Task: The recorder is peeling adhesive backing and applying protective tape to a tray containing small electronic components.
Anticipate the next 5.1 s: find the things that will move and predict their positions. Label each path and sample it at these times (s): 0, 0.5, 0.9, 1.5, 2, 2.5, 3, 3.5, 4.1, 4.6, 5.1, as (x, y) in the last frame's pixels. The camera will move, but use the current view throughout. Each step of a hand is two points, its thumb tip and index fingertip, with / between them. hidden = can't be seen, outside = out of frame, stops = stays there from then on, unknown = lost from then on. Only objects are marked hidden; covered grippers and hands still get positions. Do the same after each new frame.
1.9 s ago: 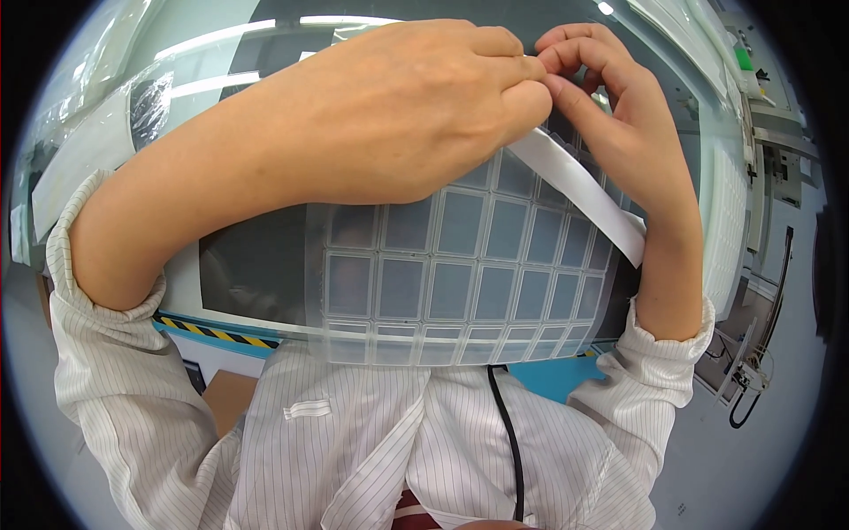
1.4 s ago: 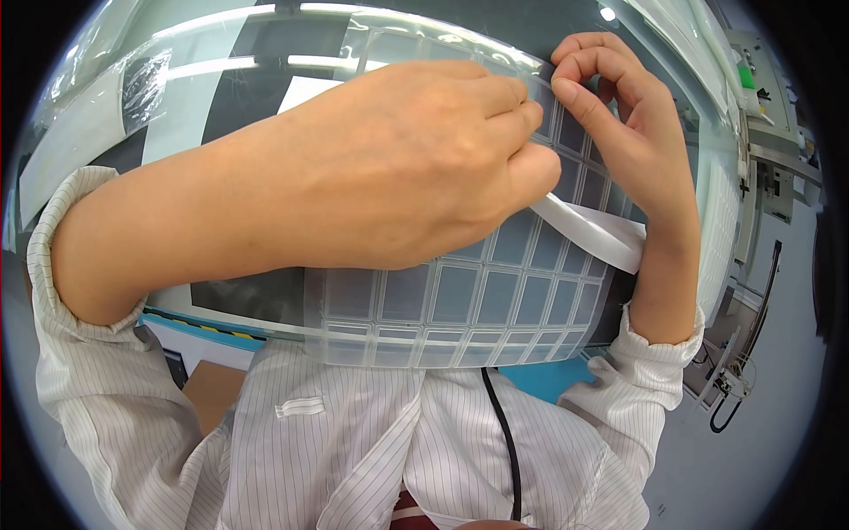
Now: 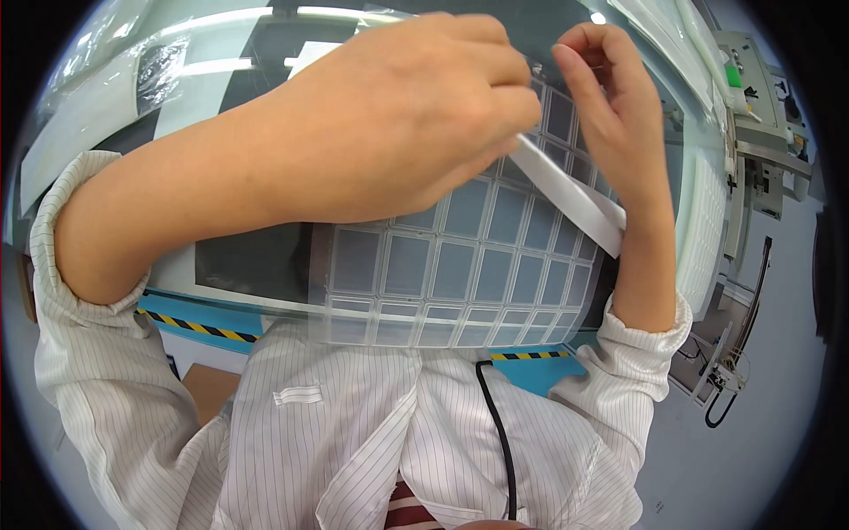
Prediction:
white tape backing strip: (565, 191) (518, 121) (551, 193) (545, 186) (542, 176) (543, 179) (542, 197) (488, 104) (494, 126) (512, 178) (503, 178)
left hand: (492, 145)/(488, 122) (461, 93)/(443, 89) (443, 155)/(456, 130) (431, 153)/(430, 139) (450, 125)/(449, 106) (436, 122)/(451, 100) (436, 153)/(437, 130) (446, 75)/(390, 85) (375, 122)/(360, 112) (393, 140)/(393, 118) (385, 138)/(384, 121)
right hand: (558, 58)/(561, 51) (560, 118)/(560, 104) (518, 55)/(523, 62) (515, 63)/(515, 67) (512, 50)/(509, 65) (512, 72)/(514, 67) (503, 63)/(509, 52) (501, 105)/(503, 71) (534, 64)/(532, 58) (483, 47)/(484, 48) (480, 47)/(480, 49)

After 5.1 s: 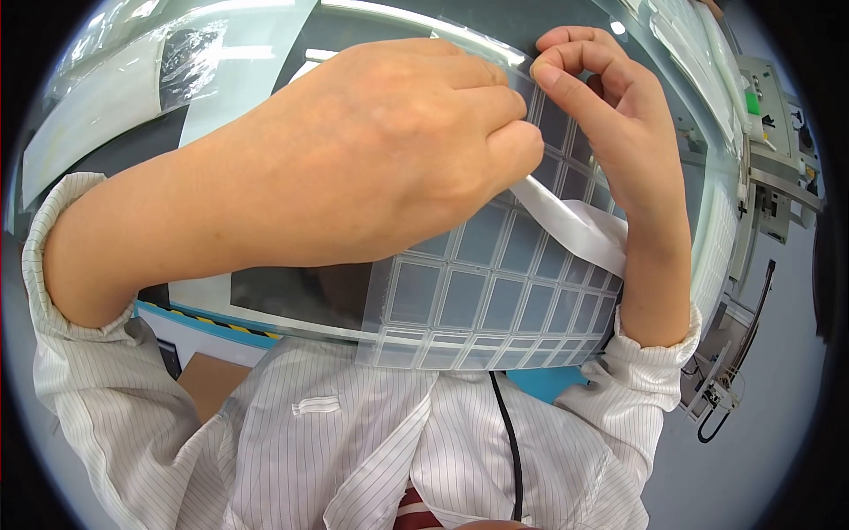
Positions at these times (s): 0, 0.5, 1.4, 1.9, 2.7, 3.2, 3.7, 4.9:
clear plastic grid tray: (515, 231) (515, 230) (521, 230) (519, 231) (517, 234) (517, 234) (526, 239) (522, 250)
white tape backing strip: (565, 223) (563, 211) (576, 223) (575, 224) (527, 137) (525, 143) (573, 268) (569, 267)
left hand: (448, 164)/(452, 148) (465, 137)/(473, 117) (464, 173)/(465, 151) (470, 173)/(448, 163) (471, 114)/(422, 101) (468, 116)/(417, 124) (444, 238)/(447, 213) (504, 229)/(496, 184)
right hand: (544, 75)/(541, 75) (542, 70)/(538, 69) (546, 86)/(548, 79) (545, 71)/(548, 75) (549, 135)/(546, 114) (576, 127)/(586, 117) (545, 137)/(550, 134) (558, 122)/(554, 131)

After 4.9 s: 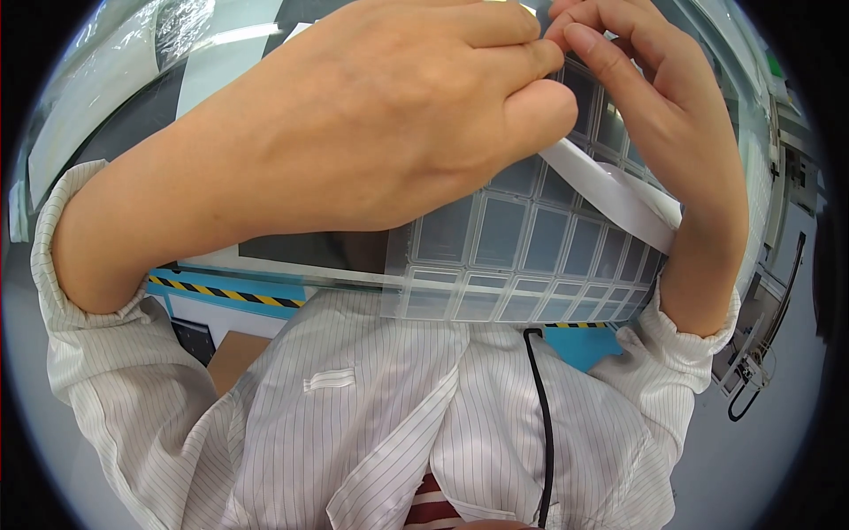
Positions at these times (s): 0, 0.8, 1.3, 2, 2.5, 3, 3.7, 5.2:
clear plastic grid tray: (547, 172) (556, 177) (558, 169) (558, 169) (562, 167) (560, 156) (539, 155) (538, 139)
white tape backing strip: (604, 189) (618, 208) (606, 196) (530, 83) (594, 143) (597, 134) (558, 100) (512, 84)
left hand: (522, 146)/(506, 95) (470, 169)/(475, 146) (470, 150)/(479, 125) (474, 53)/(425, 66) (431, 88)/(458, 64) (426, 86)/(444, 64) (444, 28)/outside (417, 72)/(424, 57)
right hand: (572, 39)/(570, 51) (575, 65)/(577, 58) (567, 37)/(594, 27) (583, 82)/(586, 69) outside outside outside (543, 80)/(541, 60)

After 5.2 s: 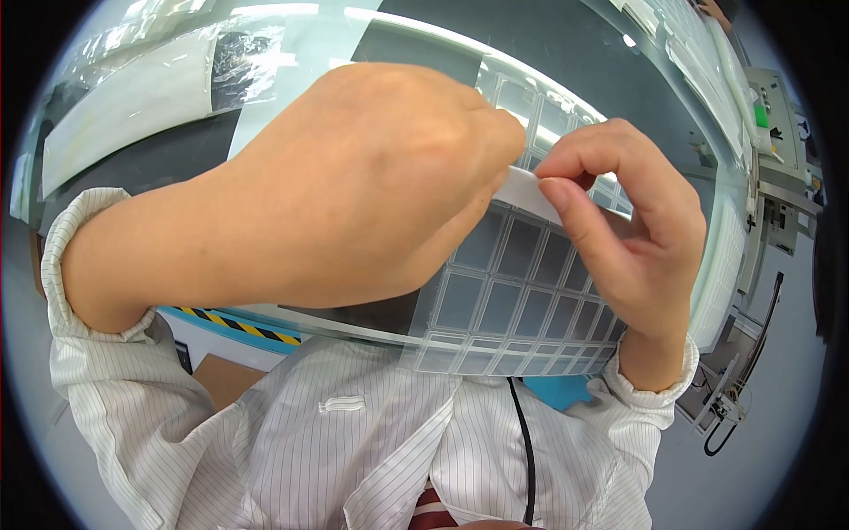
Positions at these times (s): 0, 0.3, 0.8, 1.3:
white tape backing strip: (531, 193) (531, 196) (583, 248) (583, 247)
left hand: (456, 171)/(465, 161) (467, 171)/(479, 167) (453, 240)/(464, 215) (461, 236)/(468, 211)
right hand: (554, 189)/(556, 174) (566, 190)/(572, 177) (553, 134)/(557, 136) (550, 122)/(553, 128)

